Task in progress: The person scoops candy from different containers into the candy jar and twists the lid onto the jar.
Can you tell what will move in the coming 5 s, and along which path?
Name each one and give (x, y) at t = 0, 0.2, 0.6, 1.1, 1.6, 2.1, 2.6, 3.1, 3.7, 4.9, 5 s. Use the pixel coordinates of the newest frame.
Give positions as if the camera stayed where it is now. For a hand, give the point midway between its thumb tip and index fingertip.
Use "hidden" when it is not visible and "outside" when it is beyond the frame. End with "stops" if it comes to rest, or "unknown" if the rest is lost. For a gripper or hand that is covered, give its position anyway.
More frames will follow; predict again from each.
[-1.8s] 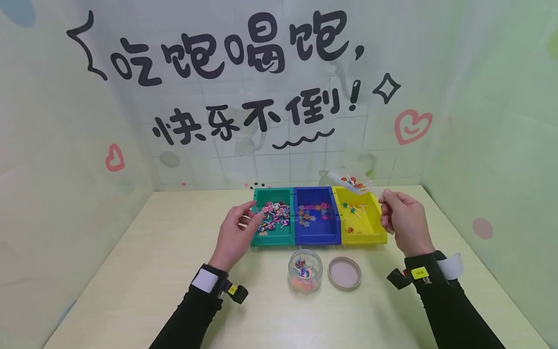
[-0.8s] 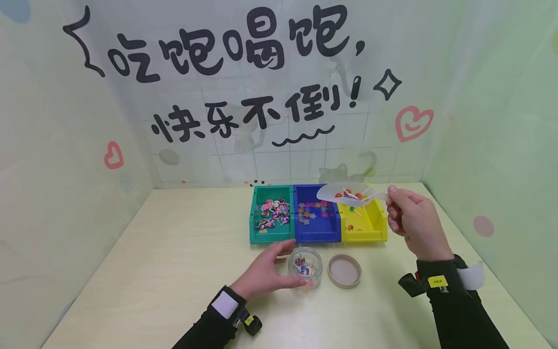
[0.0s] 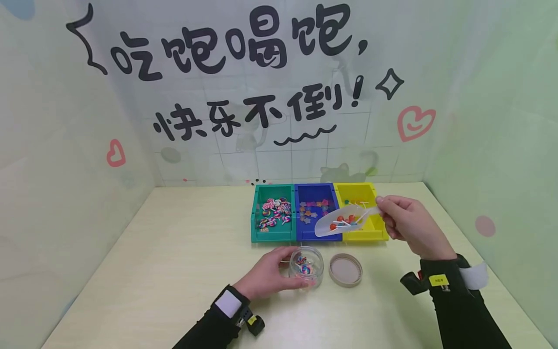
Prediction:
translucent plastic scoop: (344, 220) (343, 226) (345, 230) (342, 228) (334, 212) (325, 191) (305, 190) (294, 197) (287, 213) (277, 207) (274, 207)
scoopful of mini lollipops: (344, 222) (337, 231) (305, 263) (305, 263) hidden hidden hidden hidden hidden hidden hidden
left hand: (300, 262) (301, 261) (300, 262) (299, 262) (289, 235) (268, 213) (253, 206) (252, 211) (254, 213) (253, 219) (253, 219)
right hand: (370, 207) (368, 211) (369, 215) (366, 214) (361, 211) (344, 210) (320, 203) (308, 204) (298, 216) (281, 214) (279, 214)

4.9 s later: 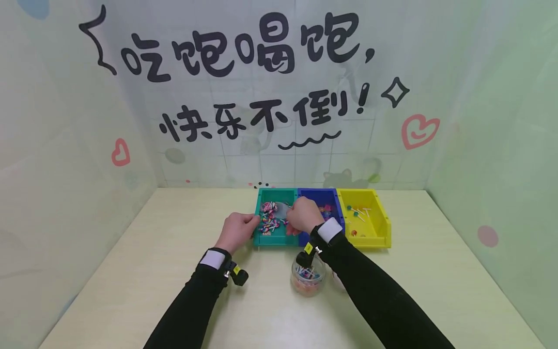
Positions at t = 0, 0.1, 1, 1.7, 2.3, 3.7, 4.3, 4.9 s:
translucent plastic scoop: (281, 210) (277, 210) (275, 211) (274, 209) (280, 207) (314, 188) (337, 189) (350, 202)
scoopful of striped candies: hidden hidden hidden hidden (268, 207) (297, 182) (317, 186) (330, 202)
left hand: (257, 222) (256, 222) (256, 222) (255, 223) (256, 223) (242, 202) (267, 216) (297, 254)
right hand: (285, 217) (283, 217) (280, 215) (279, 212) (293, 212) (334, 195) (365, 195) (381, 206)

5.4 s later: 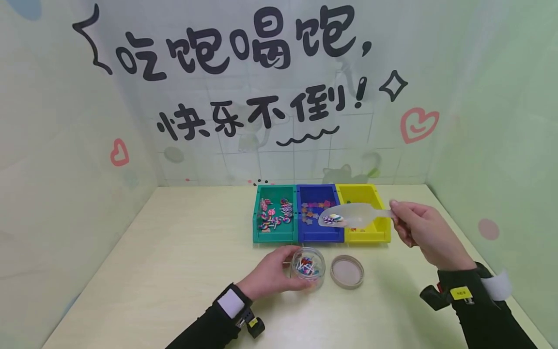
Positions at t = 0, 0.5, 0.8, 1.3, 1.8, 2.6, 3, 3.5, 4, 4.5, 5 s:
translucent plastic scoop: (351, 215) (348, 234) (345, 242) (344, 242) (344, 243) (336, 223) (337, 205) (342, 188) (341, 180) (336, 185) (329, 211)
scoopful of striped candies: (332, 219) (332, 243) (322, 256) (310, 268) hidden hidden hidden hidden hidden hidden hidden
left hand: (301, 263) (302, 263) (302, 263) (303, 263) (302, 263) (295, 241) (281, 222) (259, 205) (251, 206) (254, 211) (255, 210)
right hand: (383, 214) (375, 225) (370, 229) (373, 230) (372, 232) (366, 229) (362, 227) (363, 213) (360, 203) (351, 201) (337, 214)

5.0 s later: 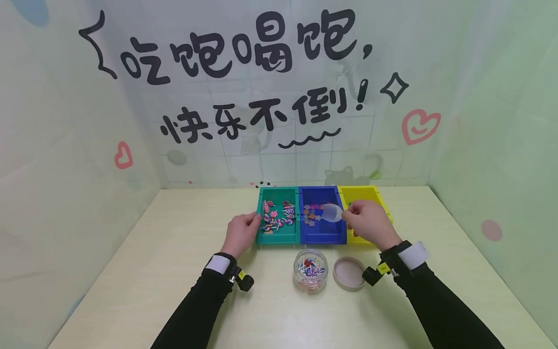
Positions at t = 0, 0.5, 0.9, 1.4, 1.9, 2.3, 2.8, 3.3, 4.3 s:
translucent plastic scoop: (331, 212) (330, 222) (321, 216) (319, 214) (316, 211) (318, 213) (313, 211) (315, 212) (319, 202)
right hand: (340, 215) (339, 220) (327, 223) (323, 222) (318, 220) (321, 219) (317, 216) (317, 222) (321, 222)

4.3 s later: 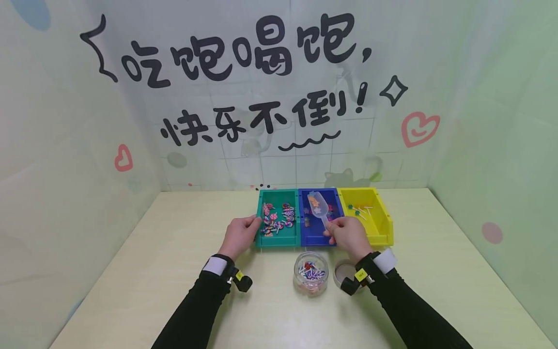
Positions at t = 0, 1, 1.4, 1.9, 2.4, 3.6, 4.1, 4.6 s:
translucent plastic scoop: (319, 205) (330, 195) (338, 191) (347, 194) (351, 202) (348, 231) (347, 232) (347, 227)
scoopful of flower-shaped candies: (315, 203) (322, 193) (327, 191) (335, 199) (340, 207) (327, 247) hidden hidden
left hand: (258, 214) (245, 209) (247, 213) (273, 226) (298, 253) (305, 265) stops
right hand: (321, 224) (348, 205) (362, 195) (374, 194) (379, 198) (370, 212) stops

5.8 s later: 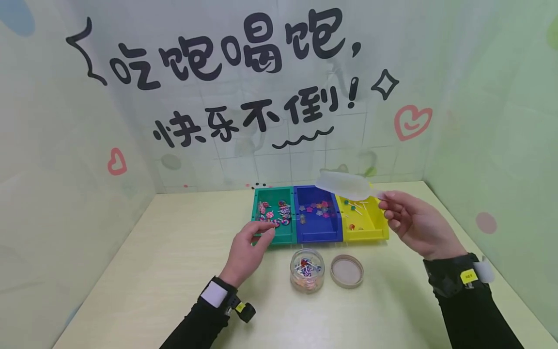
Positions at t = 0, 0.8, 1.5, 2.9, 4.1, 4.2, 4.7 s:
translucent plastic scoop: (347, 185) (368, 169) (374, 184) (354, 211) stops
left hand: (271, 225) (252, 211) stops
right hand: (376, 194) (394, 182) (384, 189) (356, 224) (354, 222) (353, 222) (354, 216)

